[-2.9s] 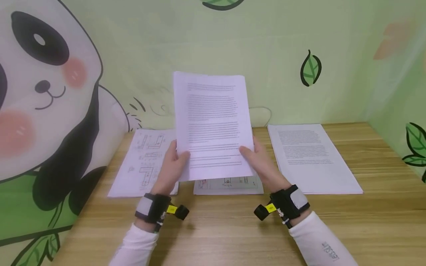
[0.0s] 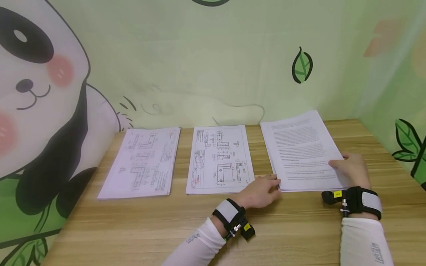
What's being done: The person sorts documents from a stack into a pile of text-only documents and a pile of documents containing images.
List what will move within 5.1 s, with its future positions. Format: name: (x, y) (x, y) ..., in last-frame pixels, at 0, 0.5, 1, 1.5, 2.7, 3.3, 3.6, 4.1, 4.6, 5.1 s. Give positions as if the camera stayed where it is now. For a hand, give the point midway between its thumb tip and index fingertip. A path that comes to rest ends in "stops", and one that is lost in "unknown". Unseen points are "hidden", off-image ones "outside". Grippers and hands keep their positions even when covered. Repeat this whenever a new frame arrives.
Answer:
technical drawing sheet: (143, 161) (143, 161) (143, 161) (143, 161) (143, 161) (143, 161) (143, 161) (149, 160) (152, 155) (167, 141)
left hand: (274, 182) (273, 182) (265, 168) (224, 148) (141, 154) (129, 164) (128, 166) (132, 165) (135, 163) (140, 151)
right hand: (321, 157) (321, 153) (305, 134) (269, 132) (199, 153) (176, 165) (173, 165) (175, 162) (184, 163) (194, 155)

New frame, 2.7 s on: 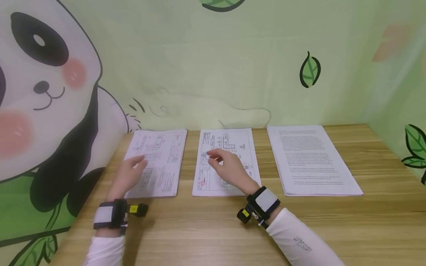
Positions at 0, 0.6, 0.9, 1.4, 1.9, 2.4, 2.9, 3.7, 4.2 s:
technical drawing sheet: (152, 161) (152, 161) (152, 161) (157, 161) (160, 156) (175, 142) (197, 138) (224, 154) (226, 160)
left hand: (149, 155) (137, 165) (136, 167) (139, 166) (143, 163) (148, 152) (173, 153) (197, 166) (196, 169)
right hand: (206, 155) (183, 166) (180, 166) (182, 163) (191, 164) (200, 157) (220, 152) (243, 160) (247, 165)

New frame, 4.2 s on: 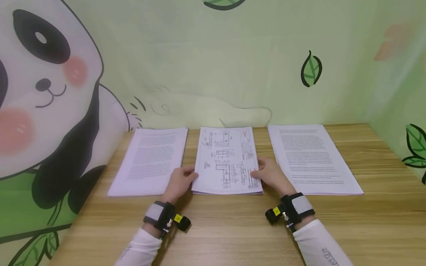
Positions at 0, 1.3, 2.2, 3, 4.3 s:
text-only sheet: (151, 160) (151, 160) (151, 160) (151, 160) (176, 145)
left hand: (197, 167) (182, 159) (134, 160) (136, 164) (148, 151)
right hand: (248, 164) (243, 158) (195, 159) (181, 164) (201, 155)

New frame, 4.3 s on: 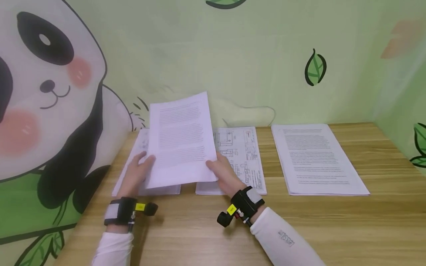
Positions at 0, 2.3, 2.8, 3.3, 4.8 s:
text-only sheet: (181, 142) (311, 139) (313, 149) (314, 157) (315, 157)
left hand: (151, 151) (271, 160) (282, 172) (283, 175) (225, 140)

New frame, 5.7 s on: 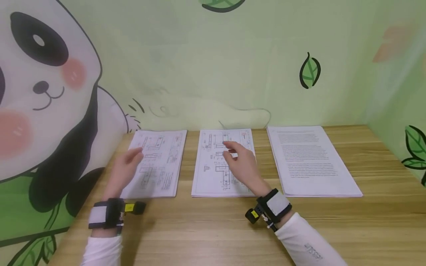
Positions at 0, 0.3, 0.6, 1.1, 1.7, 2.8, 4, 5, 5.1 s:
technical drawing sheet: (151, 162) (151, 162) (151, 162) (151, 162) (153, 162) (178, 151) (223, 146) (226, 161) (227, 161)
left hand: (144, 148) (136, 156) (135, 161) (135, 164) (140, 166) (150, 156) (195, 152) (196, 163) (196, 163)
right hand: (220, 147) (200, 153) (188, 161) (179, 167) (179, 167) (199, 159) (246, 150) (248, 160) (248, 161)

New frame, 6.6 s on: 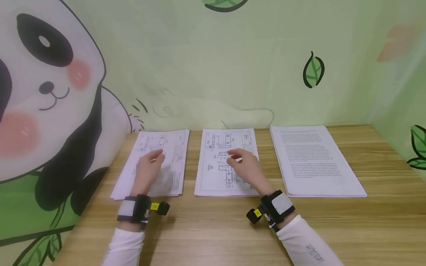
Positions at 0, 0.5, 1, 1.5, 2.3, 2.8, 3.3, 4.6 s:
technical drawing sheet: (154, 162) (154, 162) (154, 162) (154, 162) (161, 162) (167, 161) (176, 146) (235, 127)
left hand: (165, 150) (143, 155) (139, 163) (141, 165) (146, 166) (149, 165) (148, 157) (206, 144)
right hand: (224, 153) (206, 153) (189, 160) (185, 164) (185, 163) (191, 163) (197, 154) (252, 142)

